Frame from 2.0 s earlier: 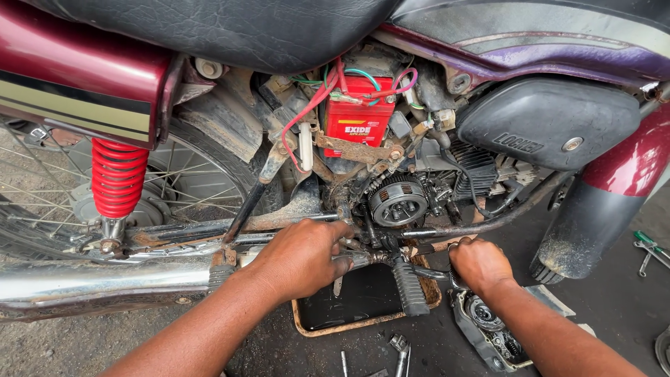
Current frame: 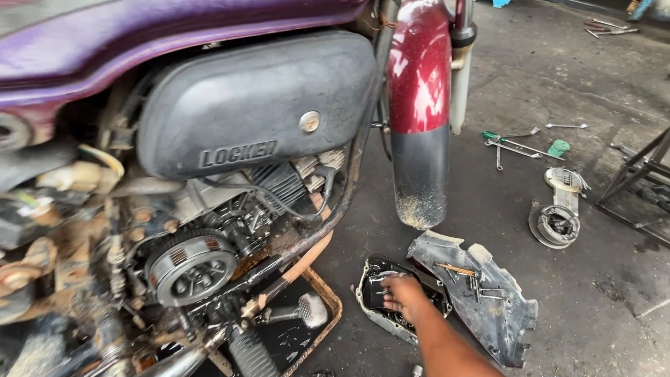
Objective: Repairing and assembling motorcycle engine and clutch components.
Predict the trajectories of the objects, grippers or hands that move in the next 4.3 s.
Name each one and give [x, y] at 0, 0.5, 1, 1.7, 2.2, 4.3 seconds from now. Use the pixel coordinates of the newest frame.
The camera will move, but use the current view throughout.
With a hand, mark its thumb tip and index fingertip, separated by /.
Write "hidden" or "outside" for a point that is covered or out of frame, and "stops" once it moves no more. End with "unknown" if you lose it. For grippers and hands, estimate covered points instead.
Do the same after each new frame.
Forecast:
right hand: [384, 282]/[384, 283] [388, 299]/[384, 298] [371, 336]/[380, 333] outside outside outside

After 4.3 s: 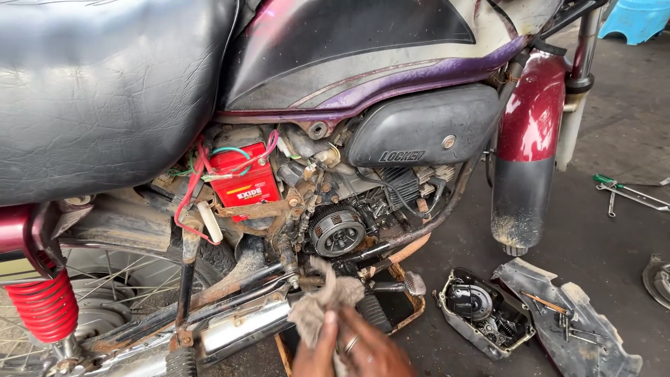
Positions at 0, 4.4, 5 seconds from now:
left hand: [330, 313]/[335, 303] [364, 359]/[358, 342] [334, 329]/[329, 328]
right hand: [343, 355]/[336, 313] [370, 352]/[363, 348] [336, 245]/[342, 238]

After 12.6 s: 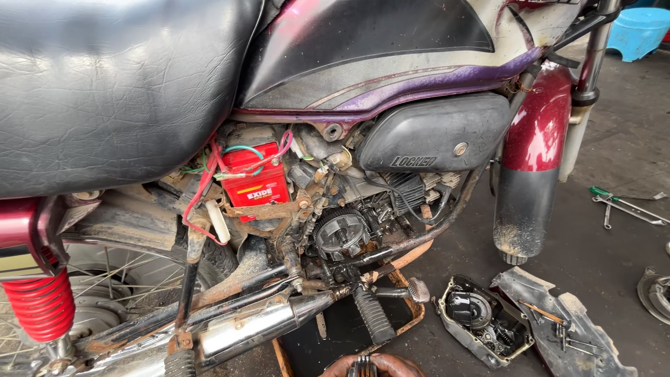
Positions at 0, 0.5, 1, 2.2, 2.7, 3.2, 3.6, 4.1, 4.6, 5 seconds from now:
round metal clutch plate assembly: [362, 368] [364, 372] [360, 373] hidden [365, 367] outside outside outside outside outside
right hand: [385, 354]/[371, 357] [387, 356]/[372, 360] [379, 372]/[372, 359] outside/[376, 370] [384, 365]/[392, 337] outside/[395, 357] outside/[390, 370] outside outside/[403, 362] [422, 366]/[422, 356]

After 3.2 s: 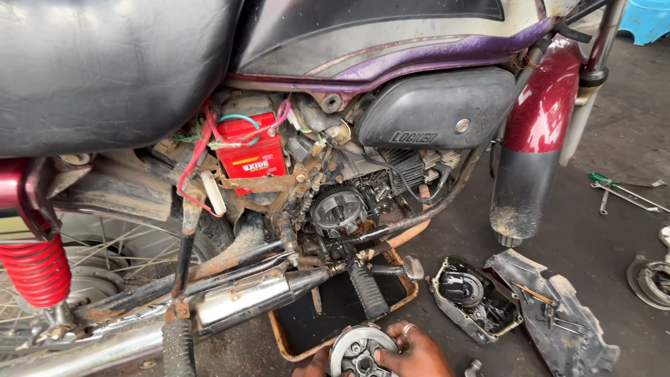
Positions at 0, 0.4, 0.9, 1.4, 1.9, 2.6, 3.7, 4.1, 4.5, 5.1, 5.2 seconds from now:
round metal clutch plate assembly: [363, 358] [363, 368] outside [374, 363] [407, 356] [399, 356] [366, 349] [363, 347] [365, 350] stops
left hand: [350, 370]/[332, 345] [349, 370]/[332, 340] outside/[347, 360] [356, 368]/[349, 344] [386, 339]/[386, 337] [381, 354]/[375, 320] [356, 338]/[348, 300] [352, 338]/[355, 302] [352, 344]/[349, 303] [357, 348]/[330, 303] [348, 338]/[329, 308]
right hand: [377, 356]/[389, 336] [375, 366]/[383, 349] outside/[393, 362] [389, 357]/[396, 342] [416, 346]/[415, 336] [427, 354]/[415, 347] [415, 344]/[400, 342] [405, 347]/[394, 339] [407, 344]/[394, 338] [402, 342]/[389, 336] [401, 342]/[387, 337]

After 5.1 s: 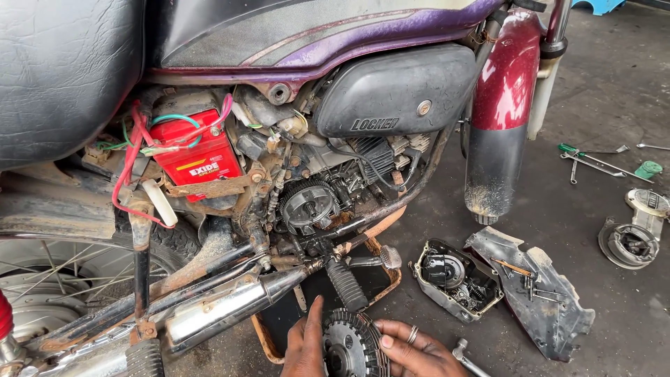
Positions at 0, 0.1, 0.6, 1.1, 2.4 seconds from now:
round metal clutch plate assembly: [351, 349] [351, 349] [355, 349] [352, 340] [364, 333]
left hand: [344, 343]/[314, 301] [335, 335]/[314, 305] [327, 327]/[319, 311] [301, 317]/[317, 312] [339, 318]/[358, 291]
right hand: [386, 335]/[375, 329] [385, 335]/[372, 330] [395, 331]/[385, 326] [403, 308]/[385, 306] [366, 341]/[357, 297]

